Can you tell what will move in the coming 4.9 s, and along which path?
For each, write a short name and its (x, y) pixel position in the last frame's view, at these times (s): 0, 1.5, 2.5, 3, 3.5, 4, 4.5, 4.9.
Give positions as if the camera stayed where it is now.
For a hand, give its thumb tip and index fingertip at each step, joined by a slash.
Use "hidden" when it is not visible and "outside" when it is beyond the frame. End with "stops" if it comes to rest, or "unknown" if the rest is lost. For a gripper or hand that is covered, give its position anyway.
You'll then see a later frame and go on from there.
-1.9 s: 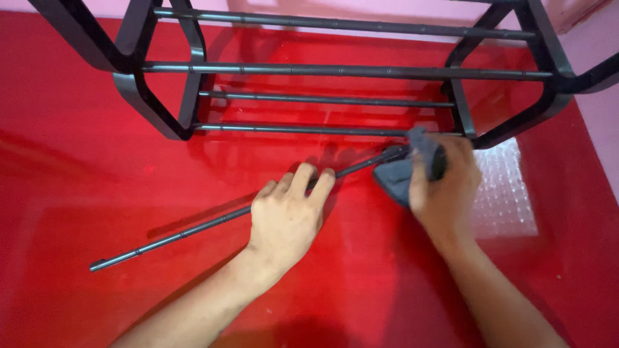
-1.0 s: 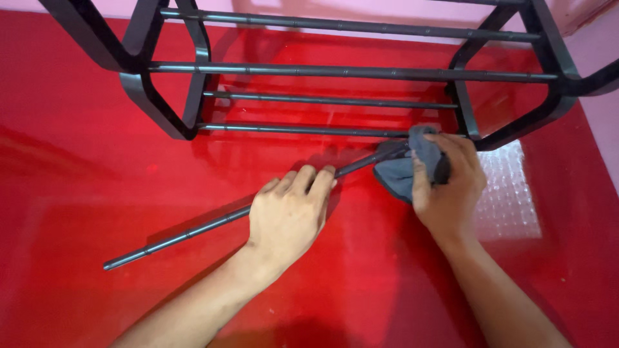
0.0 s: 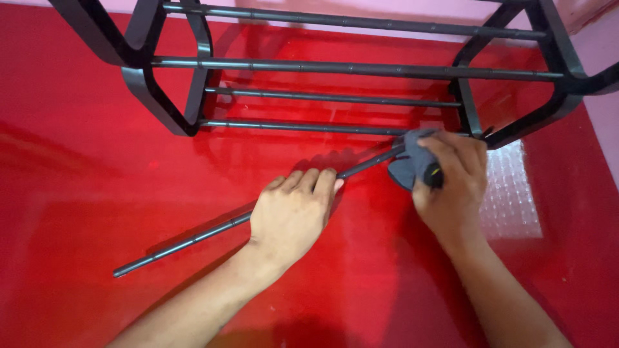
black metal rod: (282, 201) (286, 199) (297, 199) (306, 200) (307, 196) (325, 189) stops
gray and yellow cloth: (422, 161) (378, 187) (406, 179) (387, 187) (381, 192) (386, 188) (407, 182) (410, 182)
left hand: (336, 184)/(321, 180) (329, 194)/(335, 171) (341, 189)/(330, 180) (346, 192)/(340, 174) (337, 204)/(345, 179) (344, 191)/(333, 183) (346, 190)/(325, 182) (345, 188)/(317, 198)
right hand: (423, 167)/(419, 141) (370, 198)/(362, 173) (385, 179)/(385, 177) (369, 193)/(370, 183) (370, 205)/(367, 191) (375, 192)/(373, 185) (386, 181)/(386, 179) (388, 180)/(388, 178)

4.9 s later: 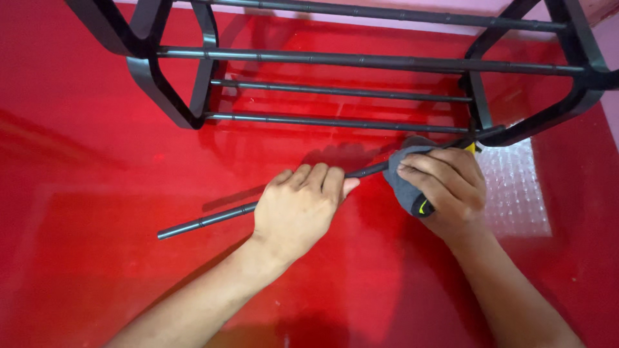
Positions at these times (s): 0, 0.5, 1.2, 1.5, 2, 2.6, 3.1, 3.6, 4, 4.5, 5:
black metal rod: (334, 182) (309, 180) (349, 174) (343, 178) (355, 183) (351, 179) (357, 168) (359, 166) (354, 172) (355, 165) (340, 169)
gray and yellow cloth: (418, 177) (400, 229) (348, 248) (411, 189) (378, 189) (393, 180) (378, 186) (399, 177) (405, 177) (418, 166) (406, 170)
left hand: (351, 182)/(323, 191) (353, 204)/(327, 185) (347, 178)/(342, 158) (347, 178)/(354, 157) (347, 198)/(352, 184) (348, 193)/(348, 182) (326, 186)/(333, 167) (328, 185)/(326, 178) (336, 186)/(324, 186) (345, 181)/(335, 166) (338, 184)/(334, 167)
right hand: (394, 174)/(395, 172) (387, 219)/(386, 197) (353, 223)/(352, 211) (406, 187)/(408, 159) (367, 195)/(362, 173) (378, 182)/(370, 167) (376, 190)/(362, 172) (375, 173)/(373, 166) (391, 177)/(386, 167) (395, 166)/(396, 152) (390, 174)/(389, 156)

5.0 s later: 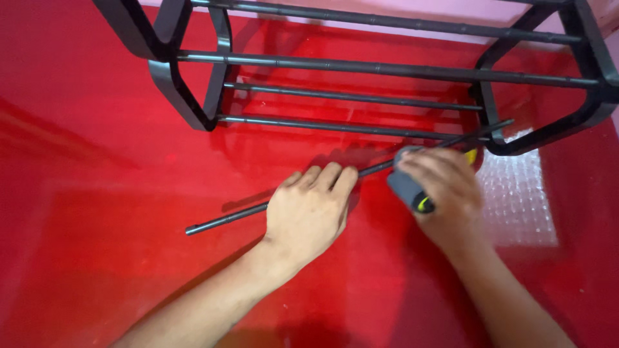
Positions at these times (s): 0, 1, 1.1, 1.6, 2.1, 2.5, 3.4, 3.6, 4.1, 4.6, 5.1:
black metal rod: (352, 176) (348, 182) (348, 182) (346, 183) (325, 185) (322, 184) (312, 190) (309, 193) (299, 192) (303, 190) (297, 188)
gray and yellow cloth: (418, 179) (409, 188) (423, 183) (437, 176) (419, 176) (422, 171) (402, 186) (414, 183) (427, 177) (429, 170) (430, 166)
left hand: (349, 191)/(346, 174) (354, 187)/(348, 171) (355, 186)/(346, 173) (348, 190)/(349, 170) (332, 190)/(341, 169) (345, 186)/(348, 163) (348, 189)/(352, 168) (351, 186)/(352, 168) (344, 186)/(346, 165) (348, 181)/(344, 163) (333, 186)/(346, 162)
right hand: (401, 182)/(401, 164) (395, 187)/(389, 177) (400, 177)/(396, 171) (415, 175)/(414, 165) (406, 178)/(398, 160) (411, 169)/(406, 150) (390, 182)/(391, 165) (396, 175)/(398, 167) (406, 175)/(404, 169) (423, 165)/(419, 156) (438, 167)/(431, 143)

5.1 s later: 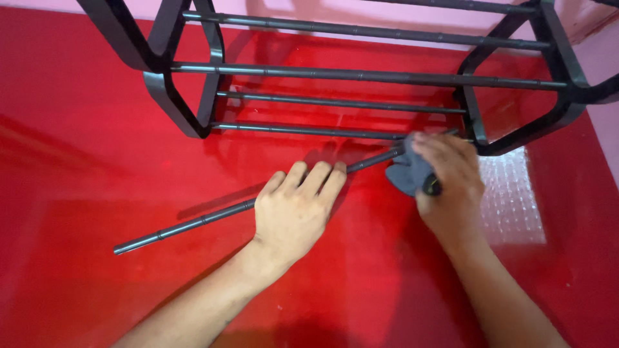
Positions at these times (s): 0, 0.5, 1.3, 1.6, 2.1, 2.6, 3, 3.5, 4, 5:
black metal rod: (287, 190) (288, 188) (296, 191) (292, 192) (291, 194) (280, 194) (291, 198) (305, 197) (317, 193) (330, 200)
gray and yellow cloth: (417, 166) (435, 157) (439, 156) (447, 152) (433, 161) (423, 167) (415, 170) (394, 192) (448, 184) (474, 177)
left hand: (322, 188)/(334, 165) (326, 184)/(333, 164) (338, 181)/(325, 176) (335, 179)/(320, 181) (338, 179)/(325, 173) (339, 181)/(336, 166) (344, 188)/(345, 172) (355, 202)/(352, 185) (350, 199)/(330, 193) (361, 200)/(336, 202)
right hand: (425, 167)/(416, 143) (443, 161)/(439, 137) (450, 164)/(444, 139) (454, 161)/(450, 128) (430, 160)/(427, 136) (421, 152)/(423, 137) (414, 160)/(417, 153) (379, 192)/(381, 179) (441, 165)/(450, 173) (468, 166)/(480, 170)

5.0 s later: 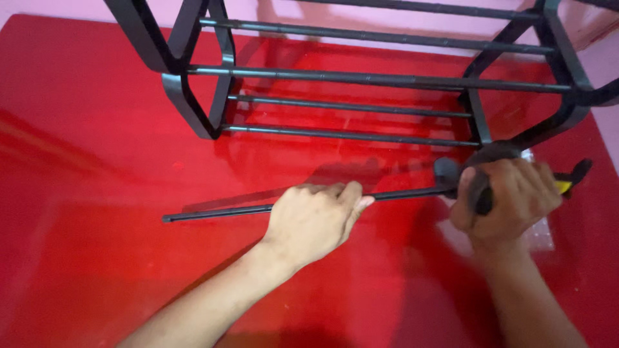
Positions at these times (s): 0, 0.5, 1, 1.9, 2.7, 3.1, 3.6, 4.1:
black metal rod: (339, 200) (344, 206) (353, 188) (237, 206) (74, 231) (111, 189) (116, 205) (116, 205)
gray and yellow cloth: (479, 179) (421, 193) (492, 174) (326, 210) (184, 194) (189, 186) (273, 163) hidden
left hand: (367, 202)/(343, 203) (374, 208)/(349, 207) (357, 193)/(337, 195) (239, 217)/(231, 205) (78, 224)/(75, 226) (118, 185)/(107, 187) (131, 127)/(102, 100) unknown
right hand: (472, 169)/(484, 172) (403, 180)/(416, 187) (490, 154)/(501, 165) (319, 212)/(300, 185) (179, 201)/(159, 170) (185, 196)/(179, 170) (228, 146)/(235, 125) unknown

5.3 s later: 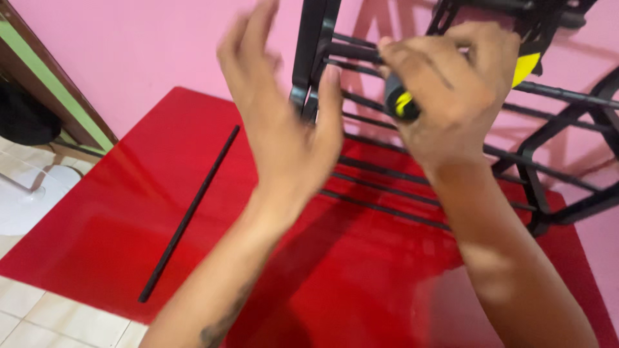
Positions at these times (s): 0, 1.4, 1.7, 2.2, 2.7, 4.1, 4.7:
gray and yellow cloth: (416, 92) (454, 250) (443, 256) (437, 259) (452, 258) (445, 258) (460, 254)
black metal rod: (474, 77) (361, 252) (354, 245) (349, 242) (343, 232) (334, 239) (348, 254)
left hand: (323, 70)/(273, 35) (410, 246)/(426, 230) (412, 248)/(419, 244) (410, 247)/(412, 244) (410, 247)/(412, 243) (408, 253)/(421, 242) (419, 243)/(411, 250)
right hand: (391, 75)/(390, 55) (453, 249)/(467, 234) (429, 255)/(436, 241) (427, 260)/(425, 250) (438, 262)/(442, 250) (434, 257)/(437, 251) (447, 251)/(446, 250)

